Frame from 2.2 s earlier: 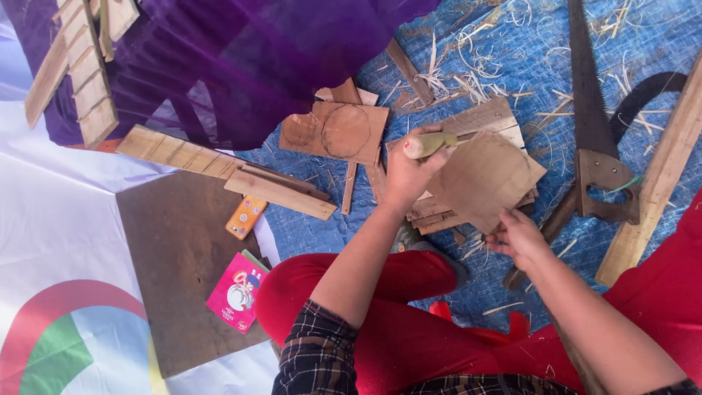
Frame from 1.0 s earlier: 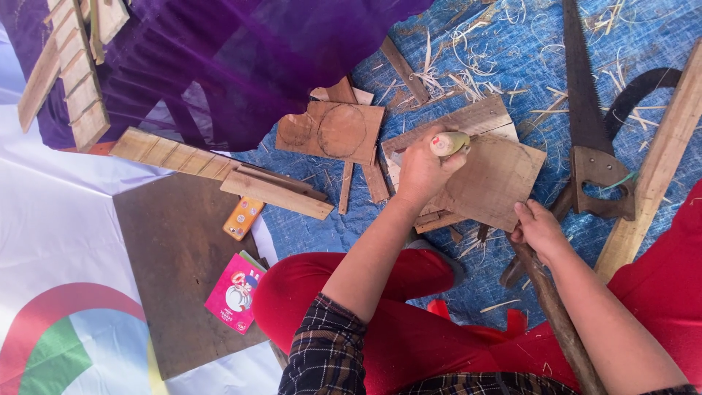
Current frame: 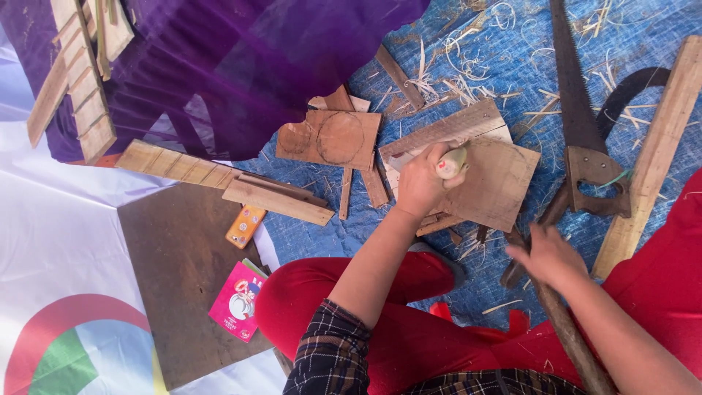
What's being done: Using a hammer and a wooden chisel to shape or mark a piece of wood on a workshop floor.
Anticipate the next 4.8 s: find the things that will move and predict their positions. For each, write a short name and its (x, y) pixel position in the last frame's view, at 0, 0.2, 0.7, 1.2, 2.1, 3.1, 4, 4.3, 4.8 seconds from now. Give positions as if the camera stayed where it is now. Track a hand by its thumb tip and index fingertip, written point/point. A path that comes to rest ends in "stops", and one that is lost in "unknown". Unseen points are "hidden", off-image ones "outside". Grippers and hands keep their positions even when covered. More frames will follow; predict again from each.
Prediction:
wooden-handled chisel: (452, 162) (453, 165) (457, 165) (466, 166) (461, 161) (449, 140) (441, 132) (449, 132) (460, 128)
claw hammer with wooden handle: (555, 309) (549, 311) outside outside hidden (572, 315) (537, 275) (537, 277) (594, 317)
square plywood piece with drawn circle: (489, 183) (489, 183) (489, 183) (489, 183) (489, 183) (489, 172) (488, 172) (487, 173) (472, 194)
left hand: (465, 171)/(452, 147) (463, 173)/(452, 150) (466, 175)/(455, 149) (471, 177)/(462, 150) (463, 174)/(458, 148) (462, 150)/(448, 135) (459, 143)/(446, 122) (466, 143)/(451, 123) (468, 145)/(461, 118)
right hand: (507, 247)/(534, 225) (529, 281)/(528, 280) (604, 295)/(576, 238) (592, 318)/(588, 273) (505, 325)/(536, 287) (537, 238)/(557, 232) (510, 231)/(531, 227) (504, 234)/(527, 229) (553, 234)/(571, 214)

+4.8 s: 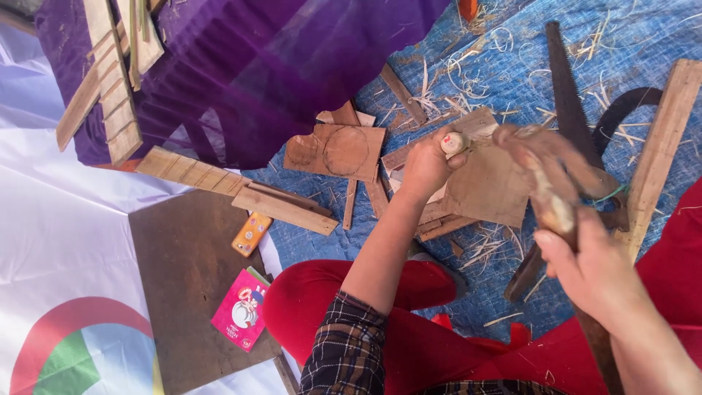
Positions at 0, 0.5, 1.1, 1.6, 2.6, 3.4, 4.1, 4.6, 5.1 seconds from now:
wooden-handled chisel: (456, 143) (454, 151) (462, 148) (462, 146) (412, 132) (441, 140) (445, 140) stops
claw hammer with wooden handle: (566, 230) (535, 216) (594, 243) (580, 269) (550, 215) (537, 218) stops
left hand: (463, 158)/(457, 134) (462, 160)/(462, 125) (466, 160)/(456, 136) (465, 161)/(457, 134) (423, 142)/(418, 132) (448, 153)/(441, 140) (451, 151)/(444, 137) stops
right hand: (543, 239)/(559, 221) (516, 234)/(545, 201) (543, 228)/(560, 161) (521, 234)/(540, 201) (528, 193)/(538, 204) (518, 200)/(533, 212) stops

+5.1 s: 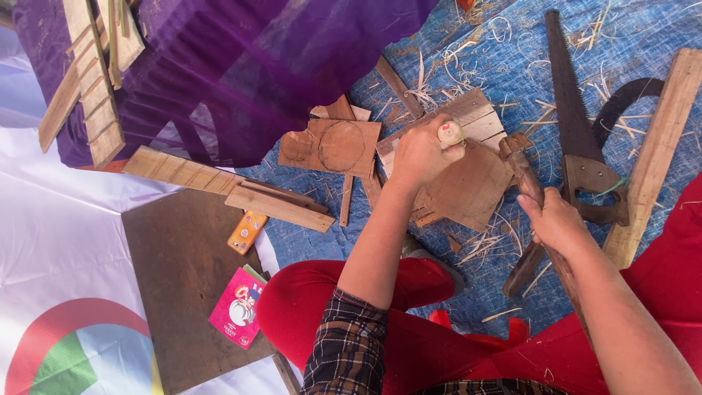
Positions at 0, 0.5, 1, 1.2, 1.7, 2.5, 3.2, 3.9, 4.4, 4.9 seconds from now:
wooden-handled chisel: (452, 135) (461, 134) (458, 140) (460, 137) (464, 138) (470, 142) (443, 133) (431, 133) (433, 138) (435, 137)
claw hammer with wooden handle: (546, 219) (548, 212) (527, 207) (556, 225) (568, 226) (551, 241) (542, 260) (539, 266) (542, 260) (546, 230)
left hand: (458, 149)/(452, 130) (464, 148)/(455, 126) (468, 154)/(455, 131) (469, 157)/(452, 134) (463, 155)/(453, 138) (472, 160)/(459, 135) (454, 146)/(443, 134) (441, 147)/(434, 134) (443, 151)/(435, 139) (444, 154)/(440, 136)
right hand: (523, 197)/(539, 206) (523, 196)/(538, 205) (509, 221)/(537, 208) (538, 252)/(573, 213) (547, 251)/(531, 199) (529, 241)/(525, 205) (513, 242)/(523, 248) (515, 247)/(518, 253) (523, 246)/(525, 254) (528, 228)/(533, 218)

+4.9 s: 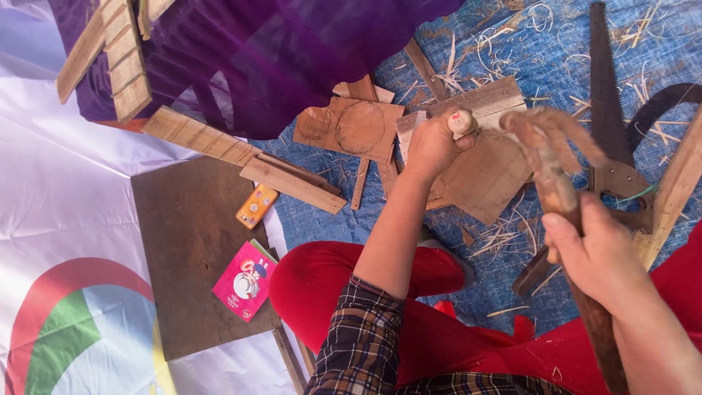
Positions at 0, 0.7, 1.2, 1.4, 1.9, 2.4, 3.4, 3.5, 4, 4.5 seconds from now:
wooden-handled chisel: (463, 123) (458, 125) (463, 126) (462, 130) (448, 117) (448, 122) hidden hidden (448, 134) (441, 119)
claw hammer with wooden handle: (569, 225) (598, 246) (577, 262) (530, 190) (596, 232) (592, 233) (502, 185) (501, 183) (518, 193) (618, 240)
left hand: (470, 141)/(468, 123) (475, 143)/(461, 123) (461, 141)/(461, 124) (465, 148)/(459, 113) (458, 131)/(454, 119) (456, 137)/(452, 122) (449, 146)/(439, 141) (450, 141)/(442, 135) (459, 146)/(452, 119) (454, 132)/(440, 126)
right hand: (551, 221)/(556, 212) (617, 206)/(520, 186) (588, 242)/(563, 212) (514, 202)/(537, 195) (588, 230)/(584, 235) (585, 228)/(581, 232) (488, 193)/(519, 188) (491, 195)/(520, 188) (506, 209)/(522, 199) (615, 234)/(598, 246)

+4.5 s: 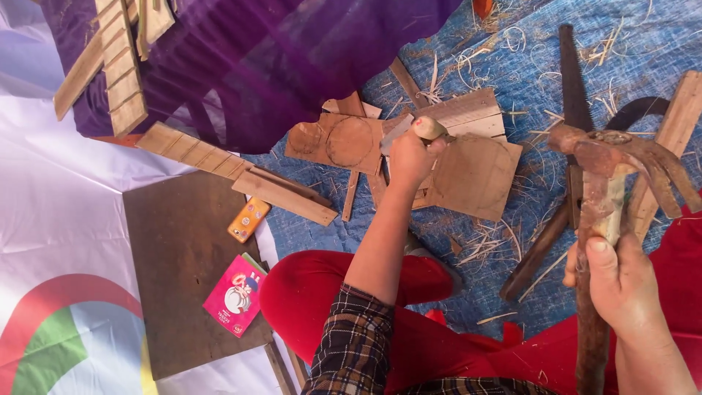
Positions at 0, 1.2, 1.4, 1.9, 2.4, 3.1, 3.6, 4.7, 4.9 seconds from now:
wooden-handled chisel: (431, 129) (420, 129) (422, 130) (424, 133) (434, 135) (440, 132) (448, 137) (450, 139) (451, 143)
claw hammer with wooden handle: (599, 241) (511, 234) (511, 235) (511, 234) (511, 232) (476, 205) (483, 223) (490, 208) (533, 241)
left hand: (443, 141)/(430, 136) (436, 141)/(421, 143) (439, 139)/(423, 144) (440, 140)/(425, 143) (448, 143)/(427, 139) (447, 147)/(433, 133) (461, 147)/(437, 135) (456, 150)/(435, 134) (453, 153)/(434, 138)
right hand: (596, 235)/(581, 248) (489, 214)/(506, 219) (489, 215)/(505, 219) (490, 214)/(504, 222) (490, 215)/(504, 223) (484, 214)/(508, 194) (506, 228)/(501, 178) (495, 211)/(518, 198) (508, 194)/(514, 172)

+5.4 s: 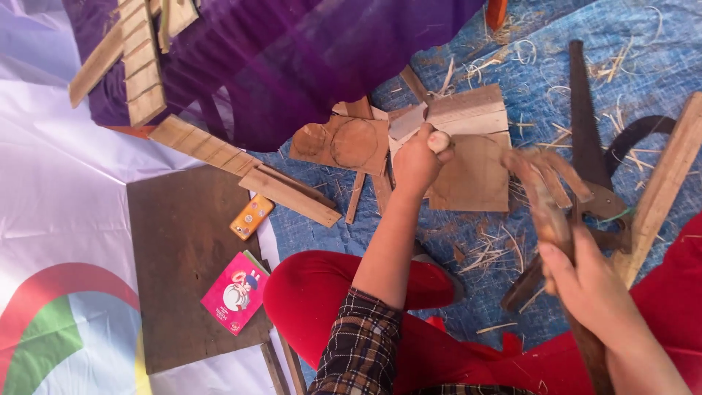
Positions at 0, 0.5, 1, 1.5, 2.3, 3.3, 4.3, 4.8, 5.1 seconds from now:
wooden-handled chisel: (441, 143) (406, 126) (408, 127) (389, 116) (562, 172) (584, 200) (530, 174) (515, 165) (495, 155)
claw hammer with wooden handle: (563, 250) (531, 297) (526, 292) stops
square plywood piece with drawn circle: (469, 172) (469, 172) (456, 208) (463, 149) (464, 148) (466, 192) (458, 193) stops
left hand: (449, 150)/(433, 138) (420, 129)/(408, 131) (420, 134)/(409, 135) (408, 116)/(395, 114) (440, 144)/(416, 141) (492, 235)/(479, 182) (460, 227)/(481, 204) (460, 229)/(481, 204) (491, 195)/(467, 153)
right hand: (544, 249)/(551, 241) (512, 283)/(529, 276) (468, 216)/(490, 201) (471, 184)/(474, 181) (528, 160)/(554, 147) (555, 195)/(578, 176) (510, 179)/(520, 164) (499, 172)/(507, 156) (486, 166)/(498, 154)

